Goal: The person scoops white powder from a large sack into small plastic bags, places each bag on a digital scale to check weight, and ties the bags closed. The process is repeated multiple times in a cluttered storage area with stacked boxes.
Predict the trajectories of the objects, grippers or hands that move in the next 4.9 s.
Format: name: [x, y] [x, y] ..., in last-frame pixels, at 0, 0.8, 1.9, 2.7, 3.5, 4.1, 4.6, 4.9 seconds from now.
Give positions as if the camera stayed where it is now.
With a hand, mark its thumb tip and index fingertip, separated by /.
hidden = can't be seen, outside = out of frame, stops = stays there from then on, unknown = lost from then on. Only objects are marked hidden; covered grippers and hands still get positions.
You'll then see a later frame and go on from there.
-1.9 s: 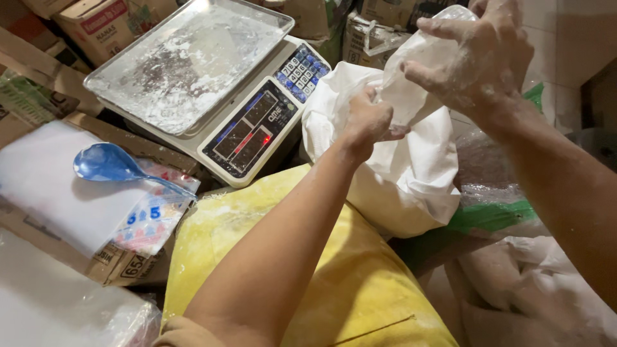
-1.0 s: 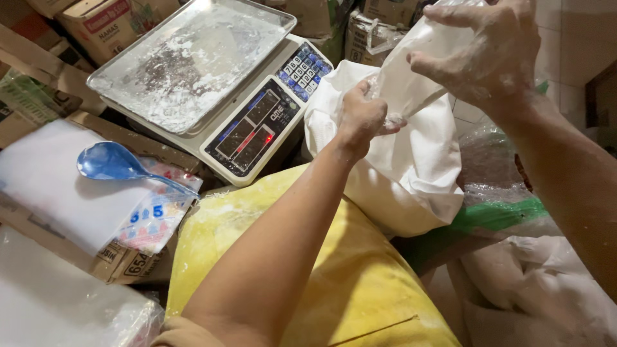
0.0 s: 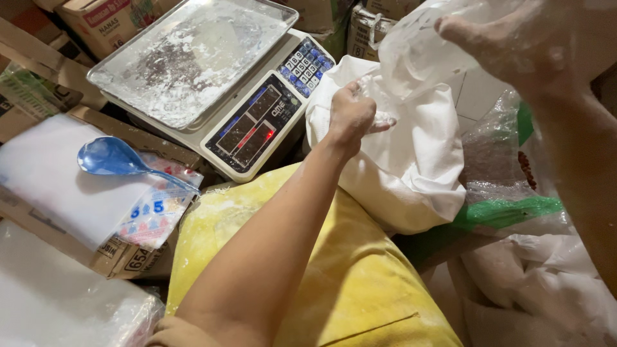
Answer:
translucent plastic scoop: [434, 40] [396, 133] [396, 133] hidden hidden hidden hidden hidden
small plastic bag of white powder: [386, 135] [383, 140] [393, 128] [381, 140] [387, 94] [335, 13] [173, 9] [136, 45]
left hand: [371, 107]/[375, 81] [376, 120]/[373, 94] [368, 124]/[369, 134] [350, 137]/[353, 137] [352, 48]/[349, 43] outside outside outside/[91, 0]
right hand: [457, 25]/outside [391, 122]/[383, 129] [415, 122]/[414, 103] [390, 131]/[402, 131] [440, 25]/[445, 29] outside outside outside

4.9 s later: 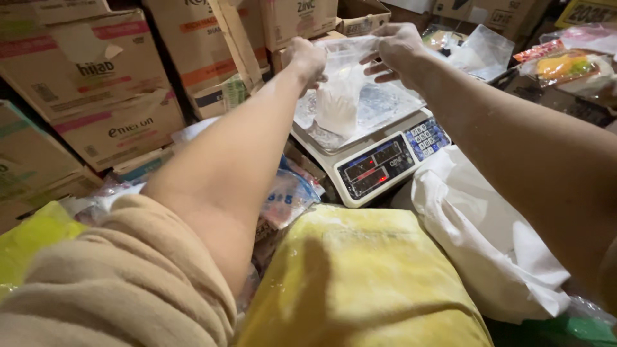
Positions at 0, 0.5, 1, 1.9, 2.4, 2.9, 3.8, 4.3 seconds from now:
small plastic bag of white powder: [339, 92] [334, 89] [333, 84] [347, 66] [345, 62] [346, 66] stops
left hand: [320, 50]/[319, 60] [328, 61]/[303, 62] [342, 108]/[323, 87] [343, 116]/[331, 77] [356, 104]/[327, 68] [340, 113]/[306, 74] [284, 130]/[272, 119] [335, 9]/[312, 30]
right hand: [375, 42]/[367, 39] [358, 39]/[352, 36] [366, 30]/[361, 38] [348, 116]/[344, 74] [379, 108]/[387, 86] [390, 110]/[392, 98] [309, 139]/[311, 125] [368, 17]/[391, 24]

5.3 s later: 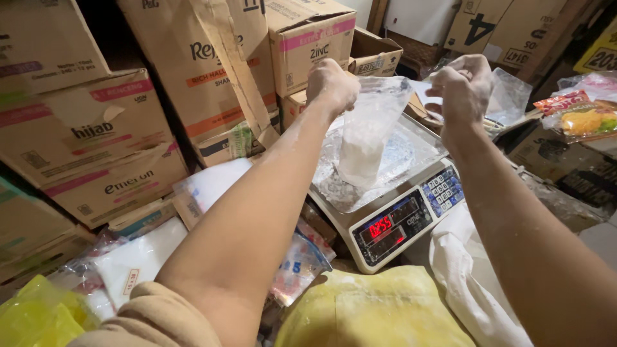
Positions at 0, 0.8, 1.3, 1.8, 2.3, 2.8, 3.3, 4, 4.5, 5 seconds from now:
small plastic bag of white powder: [368, 137] [366, 147] [373, 164] [343, 230] [325, 231] [372, 198] [301, 215] [446, 173] [377, 115] [343, 244]
left hand: [350, 78]/[345, 90] [384, 138]/[371, 100] [373, 124]/[379, 133] [382, 166]/[386, 177] [378, 173]/[370, 188] [373, 182]/[392, 180] [328, 171]/[333, 181] [432, 77]/[430, 82] [364, 109]/[360, 118] [365, 203]/[369, 196]
right hand: [432, 84]/[446, 67] [375, 102]/[370, 102] [386, 110]/[373, 120] [390, 148]/[380, 156] [425, 124]/[423, 150] [459, 165]/[468, 190] [397, 147]/[389, 158] [436, 121]/[413, 104] [365, 131]/[357, 126] [385, 192]/[366, 203]

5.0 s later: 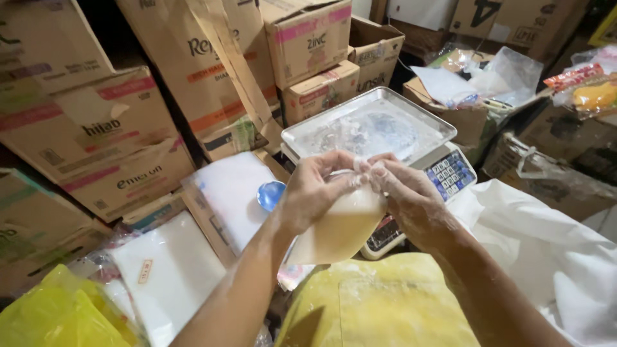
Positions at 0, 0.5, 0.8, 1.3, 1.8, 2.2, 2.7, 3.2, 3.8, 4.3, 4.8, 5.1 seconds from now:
small plastic bag of white powder: [342, 222] [353, 290] [351, 295] [353, 283] [344, 297] [341, 292] [346, 294] [343, 297] [348, 305] [345, 304] [347, 293] [349, 291]
left hand: [360, 180]/[364, 175] [359, 239]/[359, 234] [351, 240]/[349, 239] [340, 266]/[345, 243] [336, 250]/[315, 227] [334, 252]/[306, 219] [339, 248]/[320, 217] [330, 242]/[320, 217] [341, 250]/[345, 226] [337, 247]/[342, 241] [333, 240]/[347, 249] [336, 241]/[347, 247]
right hand: [380, 169]/[362, 182] [370, 219]/[358, 228] [371, 229]/[359, 236] [339, 250]/[343, 246] [352, 254]/[341, 244] [348, 257]/[343, 249] [350, 266]/[338, 248] [348, 257]/[348, 247] [349, 240]/[348, 246] [342, 236]/[354, 247] [350, 217]/[345, 239] [353, 215]/[350, 238]

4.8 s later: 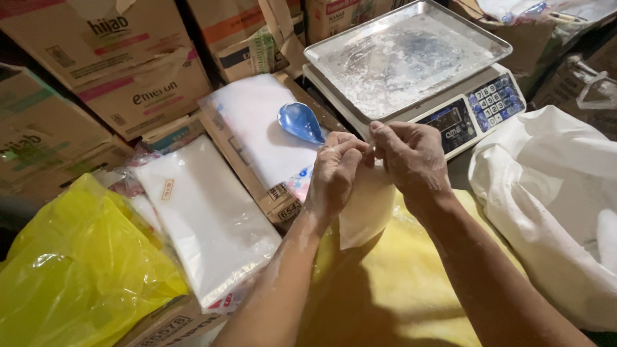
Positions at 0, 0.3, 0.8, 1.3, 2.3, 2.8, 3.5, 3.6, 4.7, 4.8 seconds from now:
small plastic bag of white powder: [367, 204] [369, 203] [411, 191] [549, 239] outside hidden hidden hidden hidden hidden
left hand: [356, 151]/[369, 162] [358, 154]/[370, 161] [411, 113]/[427, 125] outside outside outside [396, 222]/[387, 195] [390, 227]/[380, 197] [373, 247]/[360, 205] [375, 245]/[362, 203]
right hand: [376, 125]/[368, 150] [379, 124]/[375, 149] [440, 188]/[406, 172] [582, 259]/[546, 240] unknown

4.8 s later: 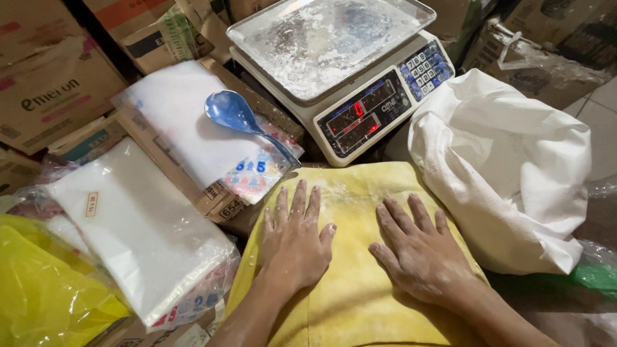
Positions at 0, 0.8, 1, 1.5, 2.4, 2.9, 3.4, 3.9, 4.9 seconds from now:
empty clear plastic bag: hidden hidden hidden [231, 160] [236, 182] [258, 184] [273, 178] [278, 174] [282, 143]
left hand: [331, 227]/[314, 186] [245, 174]/[235, 156] [238, 167]/[233, 160] [225, 158]/[228, 168] [237, 161]/[237, 168] [251, 172]/[248, 174] [242, 171]/[244, 167] [244, 156]/[247, 157] [287, 169]/[306, 161]
right hand: [377, 249]/[384, 207] [313, 176]/[314, 156] [284, 163]/[287, 142] [277, 147]/[276, 142] [236, 179]/[244, 159] [273, 158]/[268, 168] [300, 155]/[290, 157] [303, 140]/[297, 143] [319, 183]/[310, 144]

